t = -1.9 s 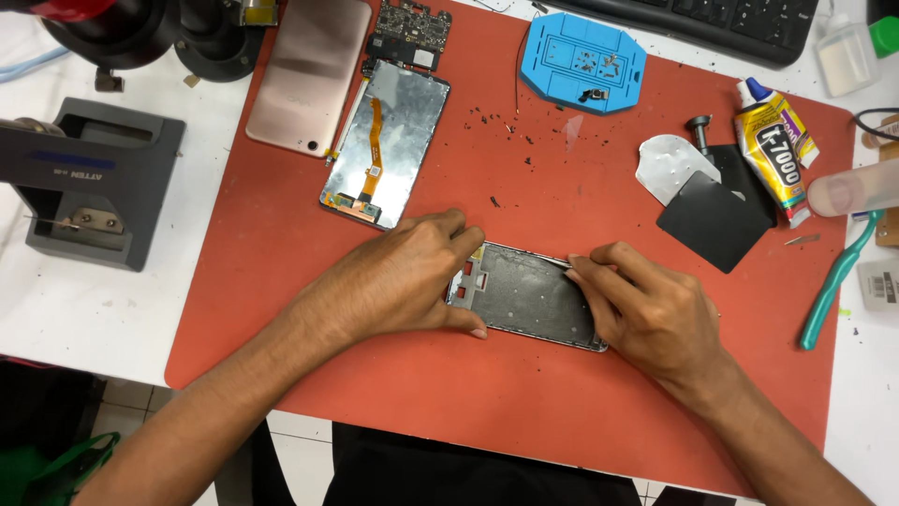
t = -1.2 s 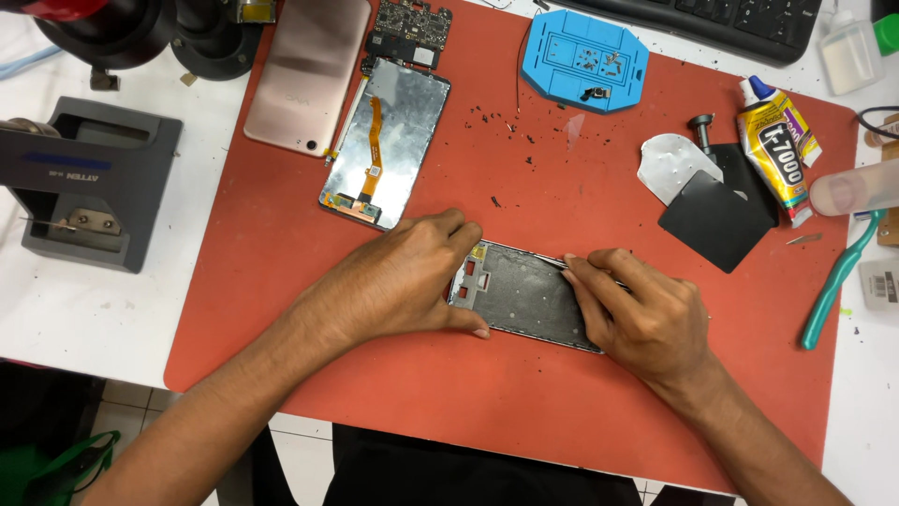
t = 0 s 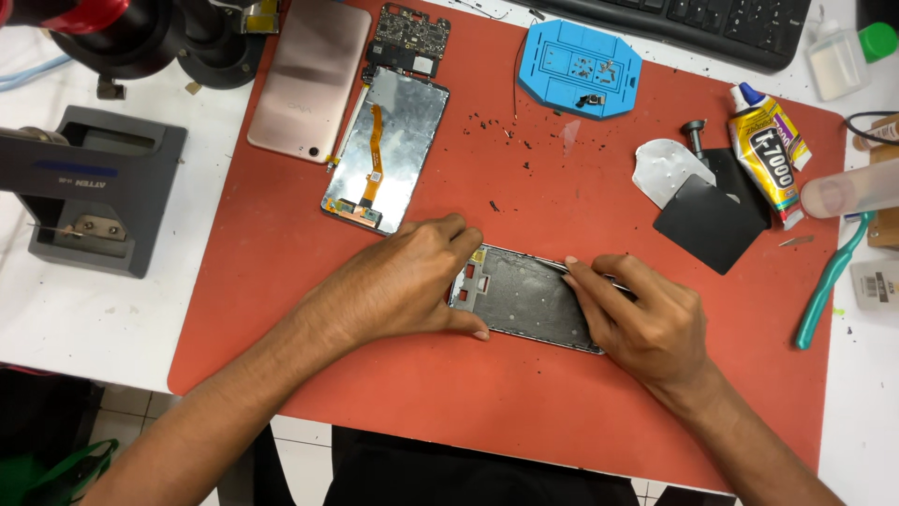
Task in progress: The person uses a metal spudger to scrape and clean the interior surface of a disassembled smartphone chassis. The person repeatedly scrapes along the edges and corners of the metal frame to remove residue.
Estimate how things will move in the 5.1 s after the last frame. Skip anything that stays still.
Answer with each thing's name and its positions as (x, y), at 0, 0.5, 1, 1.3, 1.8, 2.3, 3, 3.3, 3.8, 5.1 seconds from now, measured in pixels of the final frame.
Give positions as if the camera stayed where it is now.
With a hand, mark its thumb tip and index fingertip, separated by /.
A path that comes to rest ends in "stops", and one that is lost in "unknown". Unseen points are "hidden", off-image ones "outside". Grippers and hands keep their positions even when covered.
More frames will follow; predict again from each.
metal tweezers used as a spudger: (607, 280) (609, 278) (610, 279) (623, 282) (625, 281) (635, 276) (621, 282) (629, 299) (660, 272) (648, 286)
left hand: (475, 331)/(470, 248) (477, 332)/(472, 247) (476, 335)/(471, 248) (476, 334)/(473, 249) (479, 336)/(472, 253) (481, 337)/(470, 255) (516, 321)/(489, 247) (531, 293)/(533, 283) (499, 216)/(460, 240) (507, 345)/(494, 262)
right hand: (579, 270)/(573, 269) (576, 264)/(573, 261) (574, 263)/(570, 265) (583, 270)/(574, 269) (595, 268)/(578, 263) (604, 265)/(603, 264) (594, 278)/(598, 271) (587, 293)/(581, 281) (613, 258)/(616, 255) (601, 267)/(607, 274)

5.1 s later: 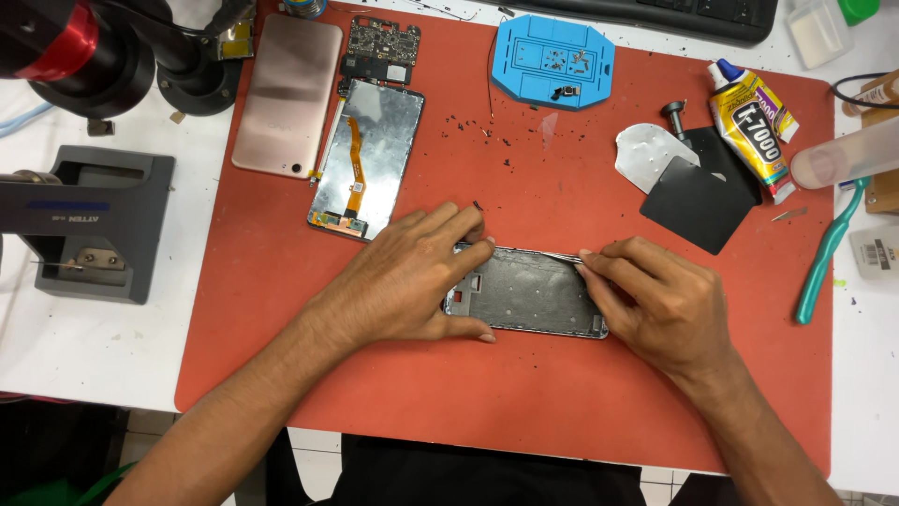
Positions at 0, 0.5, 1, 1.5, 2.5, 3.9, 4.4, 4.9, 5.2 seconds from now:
metal tweezers used as a spudger: (631, 274) (628, 277) (606, 268) (617, 263) (619, 267) (631, 272) (652, 270) (653, 273) (641, 273)
left hand: (496, 343)/(477, 262) (496, 344)/(478, 267) (497, 343)/(484, 261) (498, 343)/(481, 263) (504, 346)/(487, 263) (485, 217)/(491, 219) (500, 270)/(431, 255) (503, 317)/(450, 264) (505, 314)/(451, 262)
right hand: (584, 259)/(590, 265) (580, 256)/(589, 266) (560, 250)/(573, 266) (572, 252)/(575, 253) (573, 257)/(577, 262) (582, 262)/(582, 250) (606, 256)/(611, 258) (602, 260)/(606, 262) (597, 262)/(602, 261)

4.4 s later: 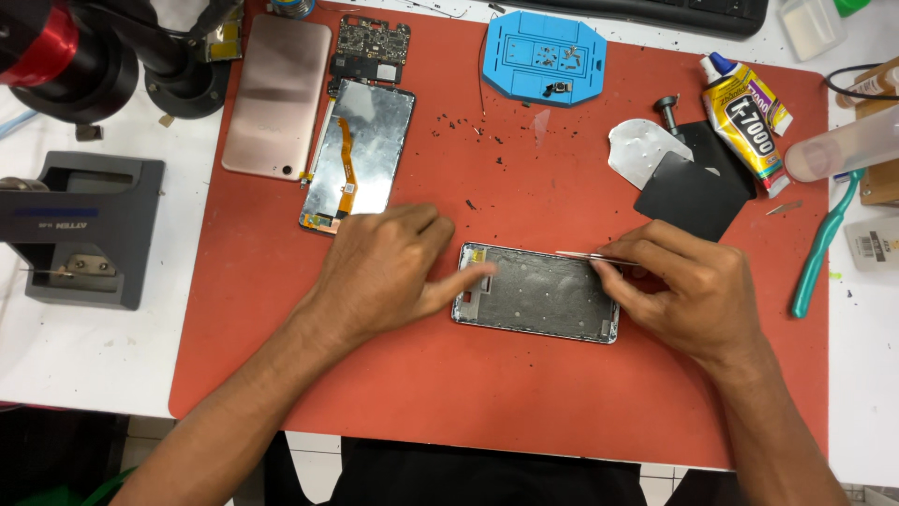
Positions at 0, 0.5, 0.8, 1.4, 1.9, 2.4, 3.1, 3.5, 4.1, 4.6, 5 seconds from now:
gray metal smartphone chassis: (537, 292) (537, 293) (537, 295) (537, 295) (536, 294) (531, 297) (531, 303) (533, 304) (532, 304) (531, 306) (531, 316)
metal tweezers used as a spudger: (645, 267) (646, 270) (634, 271) (628, 274) (611, 275) (573, 265) (564, 263) (562, 245) (564, 247) (566, 244) (582, 243)
left hand: (493, 270)/(423, 256) (497, 316)/(442, 265) (498, 314)/(444, 263) (497, 322)/(445, 265) (497, 313)/(453, 277) (479, 310)/(465, 260) (475, 307)/(466, 255) (474, 306)/(466, 256) (471, 305)/(464, 255) (474, 310)/(468, 255) (479, 296)/(485, 244)
right hand: (599, 254)/(604, 256) (594, 258)/(599, 260) (590, 260)/(594, 259) (587, 261)/(589, 263) (567, 263)/(576, 267) (526, 251)/(531, 262) (518, 242)/(524, 258) (518, 238)/(524, 255) (532, 240)/(518, 253) (540, 240)/(523, 240) (564, 232)/(554, 237)

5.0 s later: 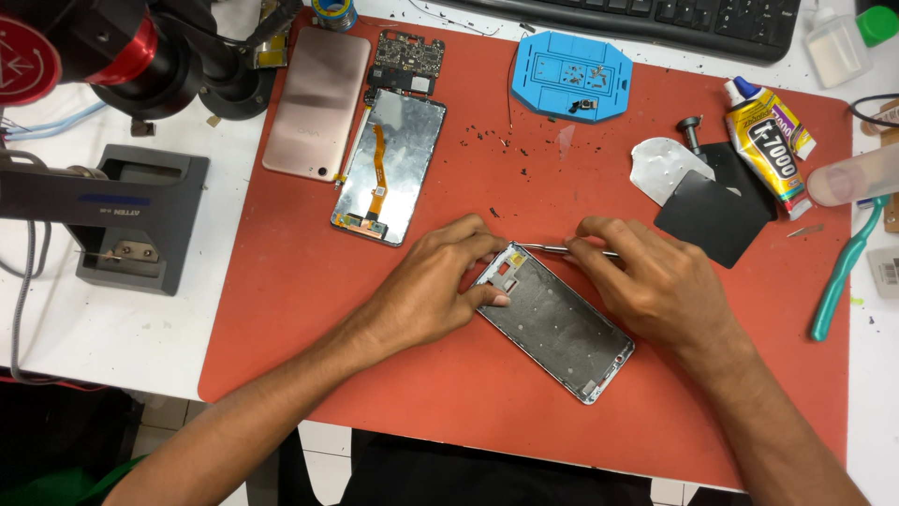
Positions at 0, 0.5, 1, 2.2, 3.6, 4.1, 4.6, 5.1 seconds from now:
gray metal smartphone chassis: (552, 322) (528, 335) (513, 323) (531, 321) stops
metal tweezers used as a spudger: (605, 253) (640, 259) (650, 256) (650, 259) (650, 250) stops
left hand: (501, 300)/(509, 250) (513, 267)/(533, 255) (523, 239)/(532, 249) (523, 330)/(530, 245) stops
right hand: (588, 241)/(578, 245) (621, 246)/(618, 250) (613, 256)/(632, 238) (625, 242)/(625, 243) (615, 240)/(628, 240) (613, 239)/(623, 238) (613, 236)/(625, 230) (616, 236)/(622, 237)

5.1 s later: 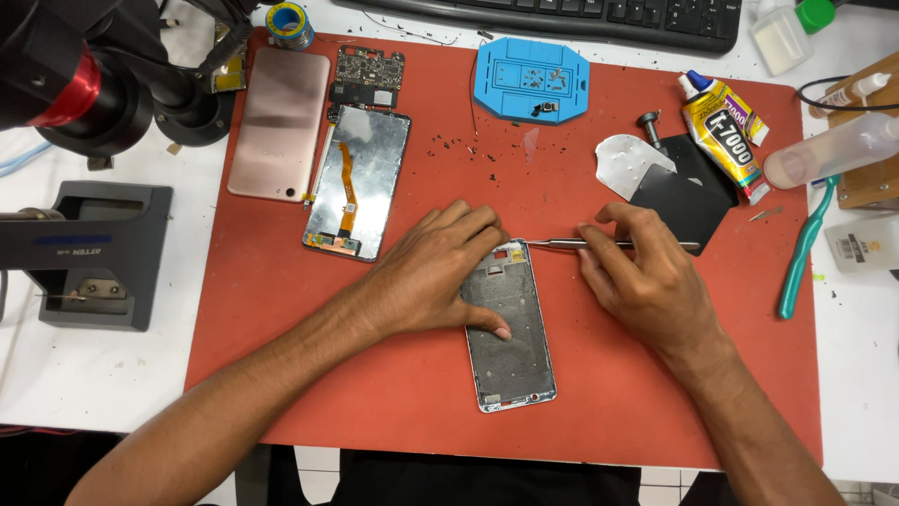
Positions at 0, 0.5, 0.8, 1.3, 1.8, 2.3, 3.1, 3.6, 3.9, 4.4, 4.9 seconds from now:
gray metal smartphone chassis: (507, 325) (508, 326) (506, 324) (506, 324) (506, 324) (506, 324) (504, 325) (557, 319) stops
metal tweezers used as a spudger: (610, 245) (618, 261) (607, 282) (615, 294) (615, 300) (611, 273) (629, 256) (643, 255) (611, 286) (602, 294) (595, 289)
left hand: (503, 337)/(502, 250) (504, 338)/(501, 249) (514, 282)/(516, 274) (520, 310)/(514, 306) (517, 311)/(506, 309) (473, 203)/(457, 221) (473, 340)/(534, 246) (538, 379)/(546, 253) (499, 366)/(515, 253) (477, 346)/(501, 258) (484, 344)/(497, 270)
right hand: (582, 234)/(588, 235) (562, 256)/(574, 236) (582, 276)/(541, 268) (550, 306)/(549, 289) (547, 308)/(583, 313) (563, 258)/(548, 231) (584, 247)/(587, 229) (600, 244)/(604, 236) (561, 275)/(563, 275) (555, 275)/(550, 285) (548, 270)/(549, 284)

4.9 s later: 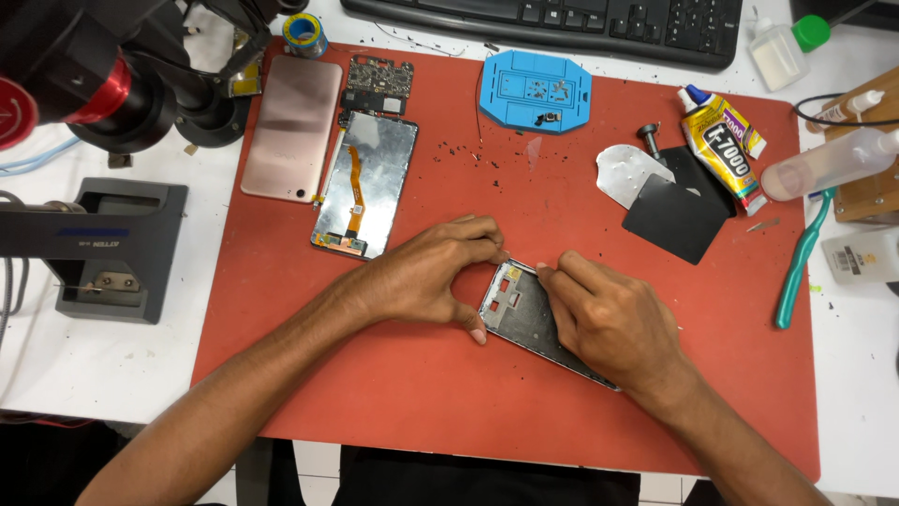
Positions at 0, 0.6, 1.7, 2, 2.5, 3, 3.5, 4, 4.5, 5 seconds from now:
gray metal smartphone chassis: (556, 325) (555, 326) (556, 325) (557, 328) (557, 328) (556, 327) (554, 327) (535, 334) (525, 335) (519, 339)
metal tweezers used as a spudger: (597, 294) (597, 296) (601, 294) (601, 293) (595, 293) (597, 293) (592, 287) (611, 275) (619, 263) (616, 261)
left hand: (488, 345)/(501, 273) (488, 344)/(502, 276) (486, 343)/(503, 273) (486, 344)/(503, 274) (484, 345)/(510, 270) (490, 345)/(506, 270) (482, 339)/(512, 268) (501, 289)/(519, 259) (504, 256)/(517, 259) (499, 253)/(511, 262)
right hand: (552, 275)/(552, 288) (548, 276)/(548, 284) (570, 284)/(547, 284) (573, 285)/(549, 289) (568, 286)/(540, 286) (572, 287)/(546, 274) (566, 281)/(543, 283) (570, 274)/(565, 266) (580, 258)/(576, 261) (585, 257)/(584, 266)

